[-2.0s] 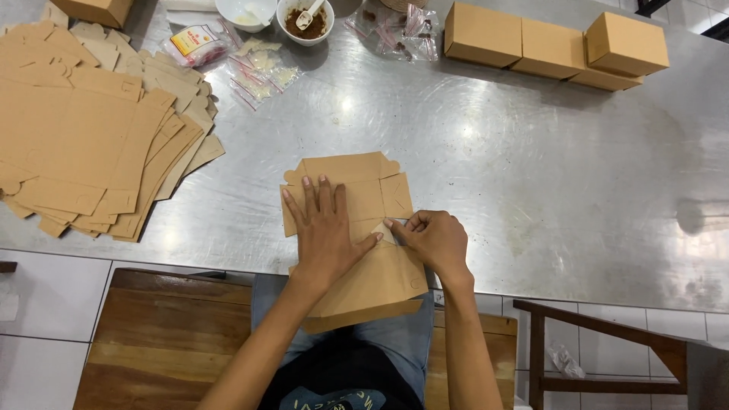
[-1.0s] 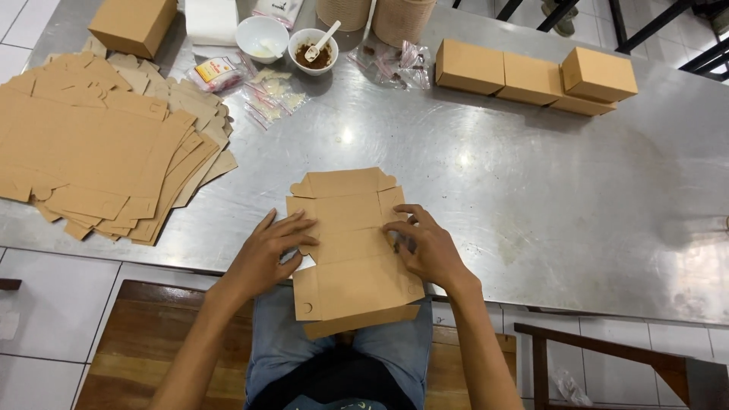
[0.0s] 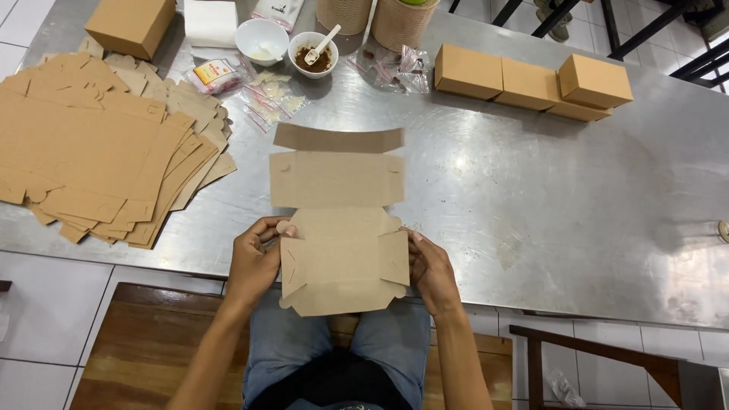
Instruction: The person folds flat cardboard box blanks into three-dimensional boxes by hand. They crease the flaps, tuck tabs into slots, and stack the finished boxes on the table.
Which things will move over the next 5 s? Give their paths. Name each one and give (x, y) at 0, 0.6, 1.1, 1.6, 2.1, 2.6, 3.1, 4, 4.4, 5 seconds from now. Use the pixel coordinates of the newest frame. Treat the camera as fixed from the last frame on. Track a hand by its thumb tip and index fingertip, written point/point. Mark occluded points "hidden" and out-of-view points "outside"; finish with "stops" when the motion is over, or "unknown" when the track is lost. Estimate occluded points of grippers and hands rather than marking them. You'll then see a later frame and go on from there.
left hand: (293, 227)/(293, 219) (320, 244)/(305, 213) (321, 254)/(327, 215) (328, 273)/(357, 236) (351, 272)/(346, 250) (353, 272)/(352, 239) (354, 275)/(359, 239) (354, 270)/(360, 244) (357, 270)/(360, 245) (357, 270)/(356, 239)
right hand: (415, 235)/(397, 227) (398, 230)/(395, 213) (399, 226)/(388, 206) (372, 260)/(375, 216) (361, 263)/(390, 213) (365, 256)/(398, 202) (363, 234)/(394, 190) (369, 259)/(392, 212) (370, 270)/(395, 220) (367, 256)/(392, 208)

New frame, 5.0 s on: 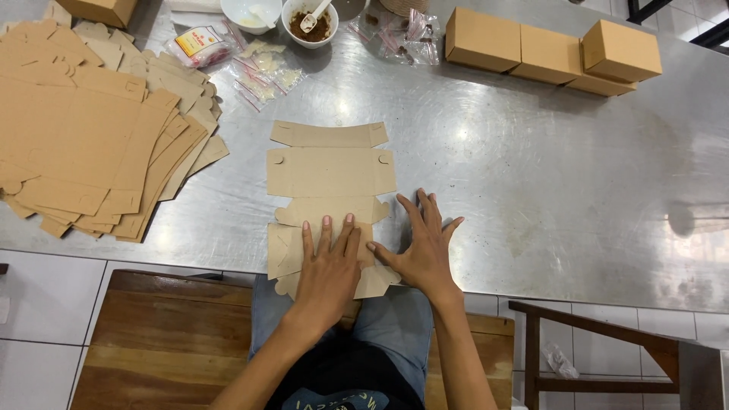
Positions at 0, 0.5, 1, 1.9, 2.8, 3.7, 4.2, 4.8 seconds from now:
left hand: (360, 263)/(358, 230) (362, 263)/(358, 229) (361, 264)/(358, 228) (362, 265)/(357, 229) (283, 278)/(257, 241) (321, 291)/(315, 260) (294, 233)/(301, 222) (299, 248)/(299, 215)
right hand: (370, 248)/(397, 197) (366, 229)/(395, 183) (368, 235)/(397, 189) (372, 263)/(399, 218) (366, 227)/(391, 191) (346, 241)/(343, 227) (323, 240)/(345, 223) (324, 239)/(347, 222)

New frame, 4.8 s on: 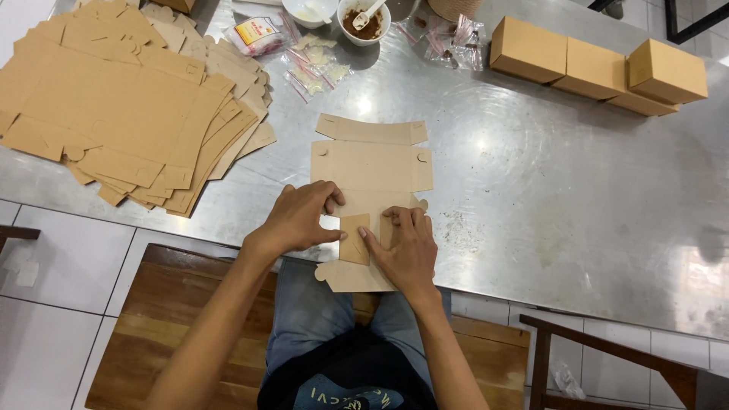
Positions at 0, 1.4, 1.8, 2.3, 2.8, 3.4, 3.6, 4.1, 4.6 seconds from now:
left hand: (338, 239)/(340, 207) (337, 223)/(339, 203) (336, 244)/(340, 207) (335, 251)/(340, 206) (334, 227)/(339, 204) (336, 224)/(339, 205) (335, 223)/(339, 206) (331, 242)/(335, 221) (335, 242)/(336, 203)
right hand: (362, 232)/(385, 218) (363, 229)/(385, 217) (362, 230)/(384, 218) (363, 230)/(385, 219) (363, 229)/(384, 218) (363, 230)/(385, 219) (363, 230)/(384, 219) (351, 237)/(379, 213) (383, 191)/(380, 188)

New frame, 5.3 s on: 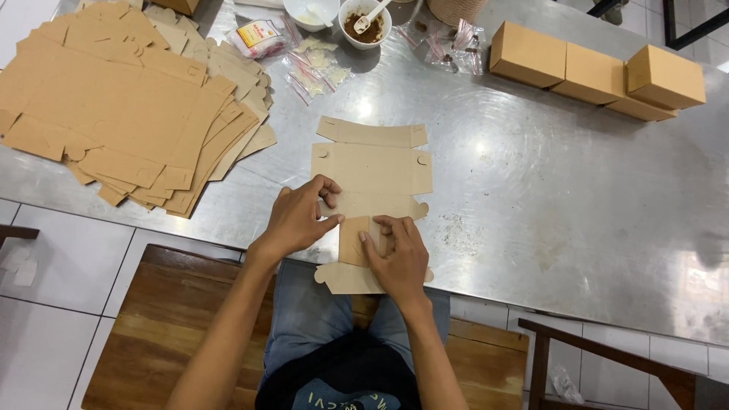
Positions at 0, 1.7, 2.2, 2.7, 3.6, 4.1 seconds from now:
flat brown cardboard box blank: (371, 205) (372, 205) (373, 208) (374, 208) (375, 207) (371, 276)
left hand: (337, 223)/(337, 194) (342, 231)/(341, 202) (339, 227)/(341, 199) (340, 242)/(344, 198) (339, 265)/(345, 218) (318, 320)/(314, 278)
right hand: (363, 234)/(376, 221) (476, 300)/(495, 290) unknown

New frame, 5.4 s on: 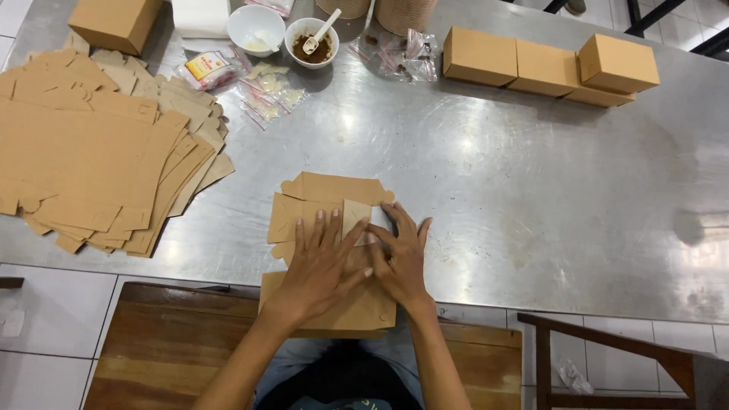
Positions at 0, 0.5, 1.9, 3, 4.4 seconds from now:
right hand: (371, 235)/(363, 228) (368, 241)/(368, 202) (376, 215)/(373, 200) (372, 224)/(376, 203) (368, 243)/(375, 201)

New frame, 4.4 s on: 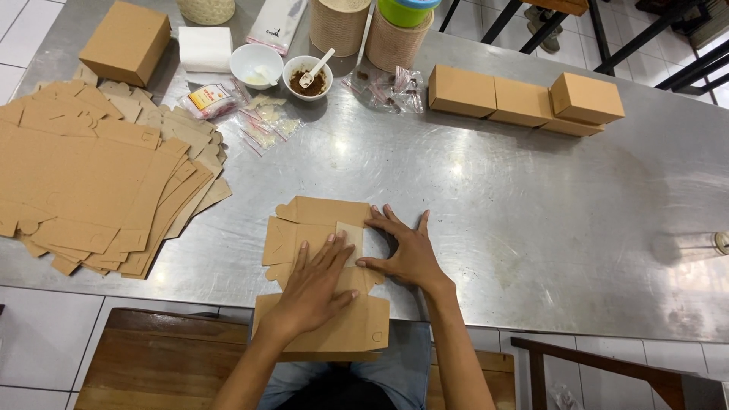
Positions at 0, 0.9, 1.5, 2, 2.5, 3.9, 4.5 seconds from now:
left hand: (356, 294)/(352, 250) (360, 296)/(349, 246) (333, 285)/(327, 238) (282, 267)/(259, 232) (286, 266)/(263, 230) (297, 227)/(300, 213) (297, 254)/(300, 215)
right hand: (357, 262)/(363, 221) (361, 230)/(365, 230) (359, 252)/(366, 236) (355, 248)/(364, 238) (359, 237)/(357, 234) (317, 252)/(342, 223) (320, 256)/(345, 225)

